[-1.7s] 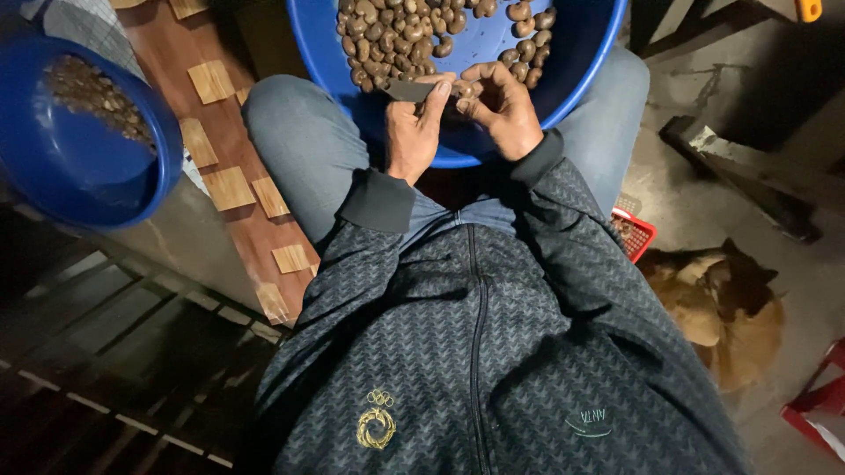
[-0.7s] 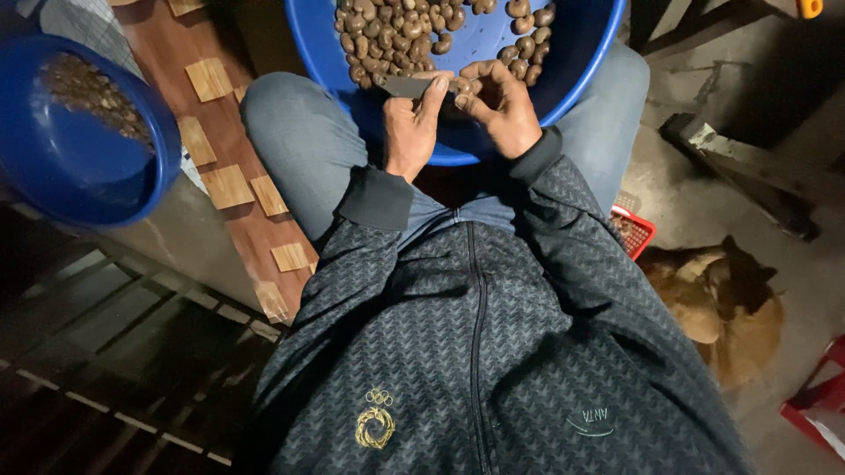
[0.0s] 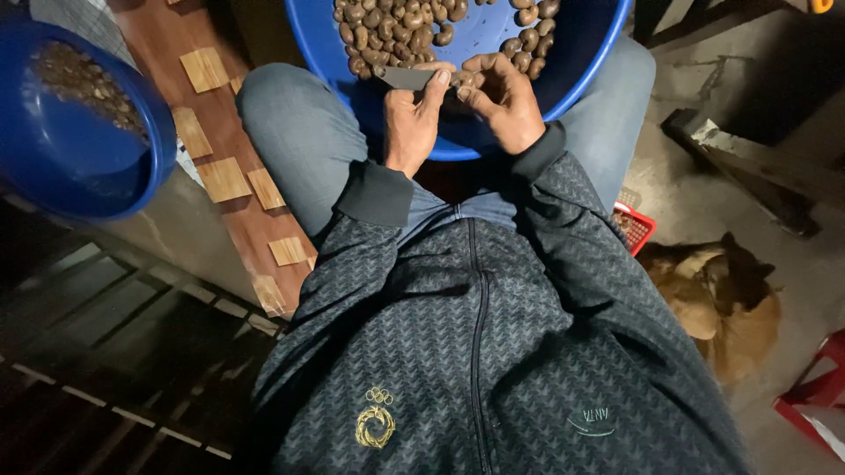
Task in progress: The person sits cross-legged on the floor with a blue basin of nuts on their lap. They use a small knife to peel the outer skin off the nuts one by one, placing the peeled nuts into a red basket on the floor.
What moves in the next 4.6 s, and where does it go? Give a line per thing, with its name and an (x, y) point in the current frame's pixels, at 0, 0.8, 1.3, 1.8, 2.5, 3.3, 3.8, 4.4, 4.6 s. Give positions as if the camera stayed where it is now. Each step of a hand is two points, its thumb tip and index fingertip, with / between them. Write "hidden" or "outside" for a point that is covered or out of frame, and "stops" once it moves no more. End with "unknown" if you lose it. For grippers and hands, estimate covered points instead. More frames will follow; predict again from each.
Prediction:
brown cashew nut: (465, 79) (464, 79) (465, 80) (466, 81) (466, 82) (470, 80) (470, 80) (469, 79) (519, 77)
right hand: (464, 94)/(466, 70) (462, 92)/(464, 67) (464, 92)/(465, 67) (464, 93)/(464, 68) (462, 93)/(463, 73) (467, 97)/(467, 69) (467, 102)/(468, 69) (479, 96)/(476, 66) (539, 81)/(539, 46)

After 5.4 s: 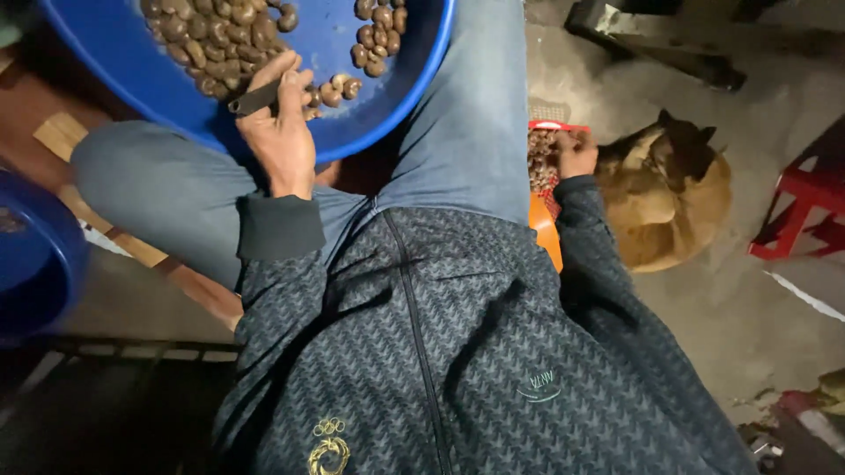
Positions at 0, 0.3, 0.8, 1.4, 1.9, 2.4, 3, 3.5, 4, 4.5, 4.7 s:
small flat metal knife: (261, 96) (261, 94) (228, 98) (235, 92) (236, 114) (244, 117) (238, 111) (233, 108) (247, 109) stops
left hand: (294, 82)/(290, 59) (287, 84)/(296, 59) (232, 76)/(259, 50) (259, 72)/(257, 57) (267, 89)/(269, 69) (268, 89)/(272, 66) (264, 88)/(276, 67) (256, 86)/(259, 63) (275, 89)/(278, 69) stops
right hand: (562, 134)/(572, 127) outside outside outside (306, 64)/(310, 51) (308, 71)/(311, 46) (304, 80)/(306, 54) (295, 83)/(299, 66) (310, 79)/(306, 49) (304, 80)/(304, 69) (309, 71)/(311, 95)

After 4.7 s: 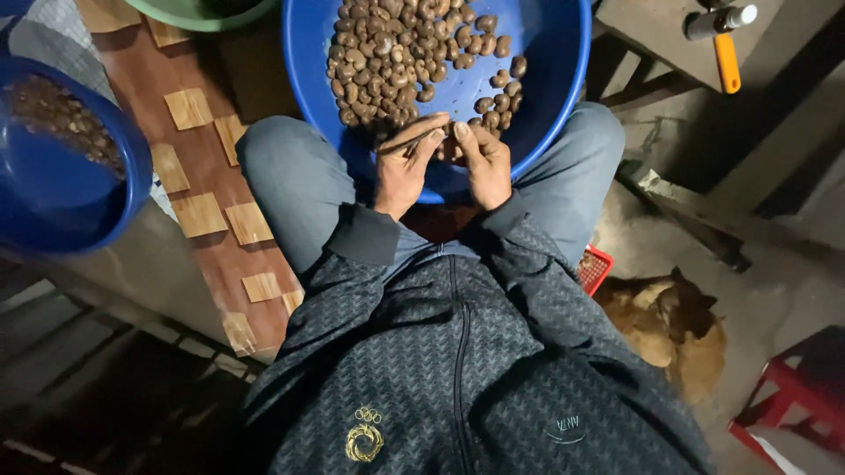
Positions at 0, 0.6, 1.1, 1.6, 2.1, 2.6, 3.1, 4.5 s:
small flat metal knife: (411, 141) (414, 149) (408, 143) (412, 143) (403, 138) (405, 138) (405, 137) (390, 132)
left hand: (440, 135)/(447, 121) (447, 139)/(454, 124) (442, 138)/(453, 125) (445, 138)/(456, 123) (431, 131)/(440, 116) (432, 130)/(442, 120) (434, 133)/(447, 125) (415, 129)/(419, 110)
right hand: (460, 128)/(451, 144) (451, 134)/(449, 112) (453, 135)/(449, 109) (452, 135)/(448, 109) (442, 143)/(451, 113) (442, 144)/(450, 116) (445, 142)/(454, 118) (603, 249)/(604, 253)

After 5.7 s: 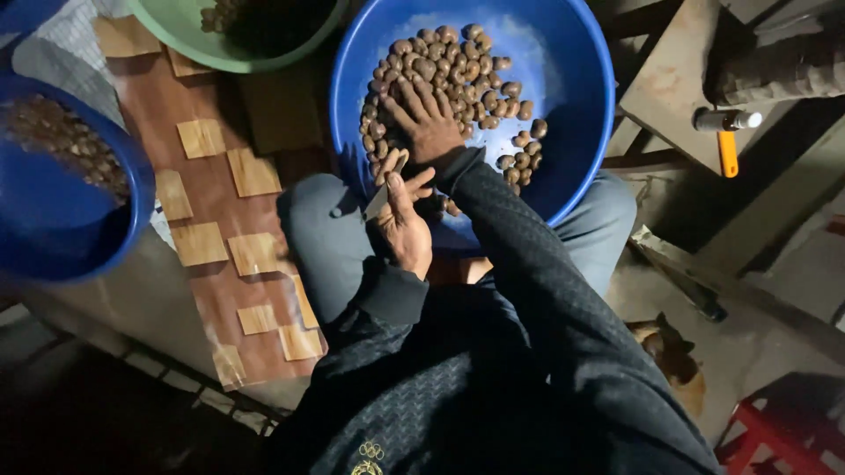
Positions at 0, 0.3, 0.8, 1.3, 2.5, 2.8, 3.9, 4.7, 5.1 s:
small flat metal knife: (382, 197) (388, 205) (420, 201) (434, 206) (455, 223) stops
brown cashew nut: hidden hidden hidden (485, 188) (490, 199) (495, 200) stops
left hand: (391, 179)/(409, 157) (403, 181)/(442, 179) (442, 194)/(452, 183) (460, 199)/(466, 191) (483, 217)/(496, 203) stops
right hand: (408, 131)/(384, 95) (434, 168)/(434, 132) (486, 176)/(483, 174) (494, 184)/(492, 175) (491, 208)/(495, 193) (497, 212)/(499, 194) (494, 214)/(499, 207) (492, 218)/(498, 202) (491, 217)/(499, 199)

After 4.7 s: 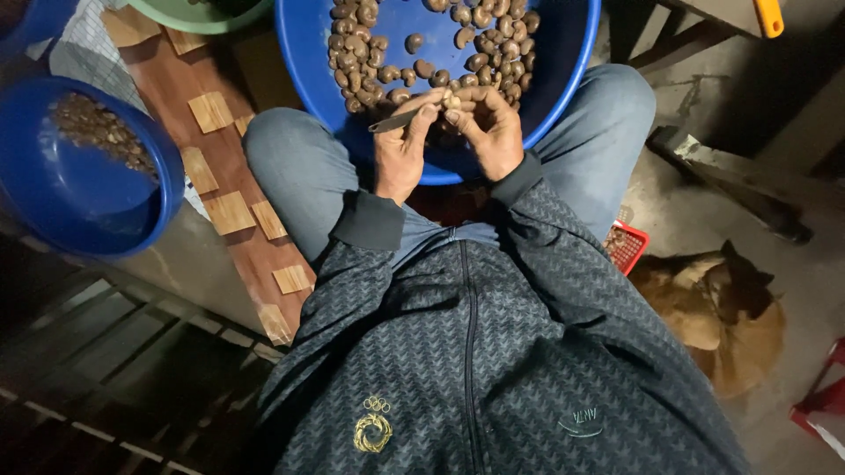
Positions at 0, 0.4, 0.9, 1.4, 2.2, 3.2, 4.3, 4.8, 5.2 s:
brown cashew nut: (450, 102) (453, 103) (451, 104) (448, 105) (449, 102) (451, 98) (453, 107) (615, 93) hidden
right hand: (451, 117)/(455, 98) (451, 117)/(456, 94) (449, 118)/(452, 95) (449, 118)/(452, 97) (454, 110)/(451, 100) (454, 111)/(456, 93) (455, 116)/(452, 95) (608, 99)/(620, 78) (635, 225)/(636, 226)

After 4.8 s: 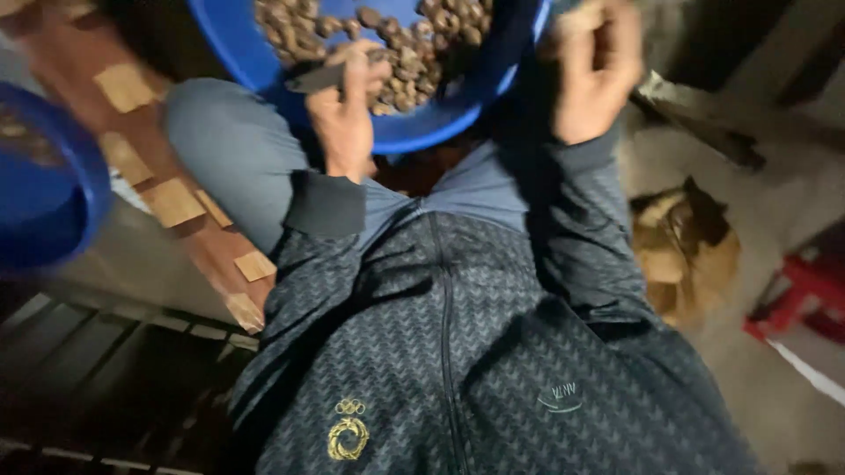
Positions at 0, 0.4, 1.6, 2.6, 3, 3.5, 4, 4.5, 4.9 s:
small flat metal knife: (327, 75) (329, 70) (301, 72) (356, 84) (352, 82) (347, 82) (348, 80) (336, 77) (340, 76)
left hand: (357, 63)/(372, 48) (360, 59)/(373, 42) (327, 58)/(339, 42) (395, 76)/(400, 59) (392, 78)/(397, 60) (385, 73)/(392, 57) (387, 74)/(394, 59) (374, 70)/(381, 47) (381, 75)/(388, 56)
right hand: (569, 28)/(581, 1) (604, 166)/(605, 166) (411, 71)/(401, 29) (410, 78)/(410, 42) (409, 76)/(409, 44) (407, 80)/(408, 51) (408, 78)/(408, 49) (403, 83)/(407, 50) (401, 76)/(401, 44)

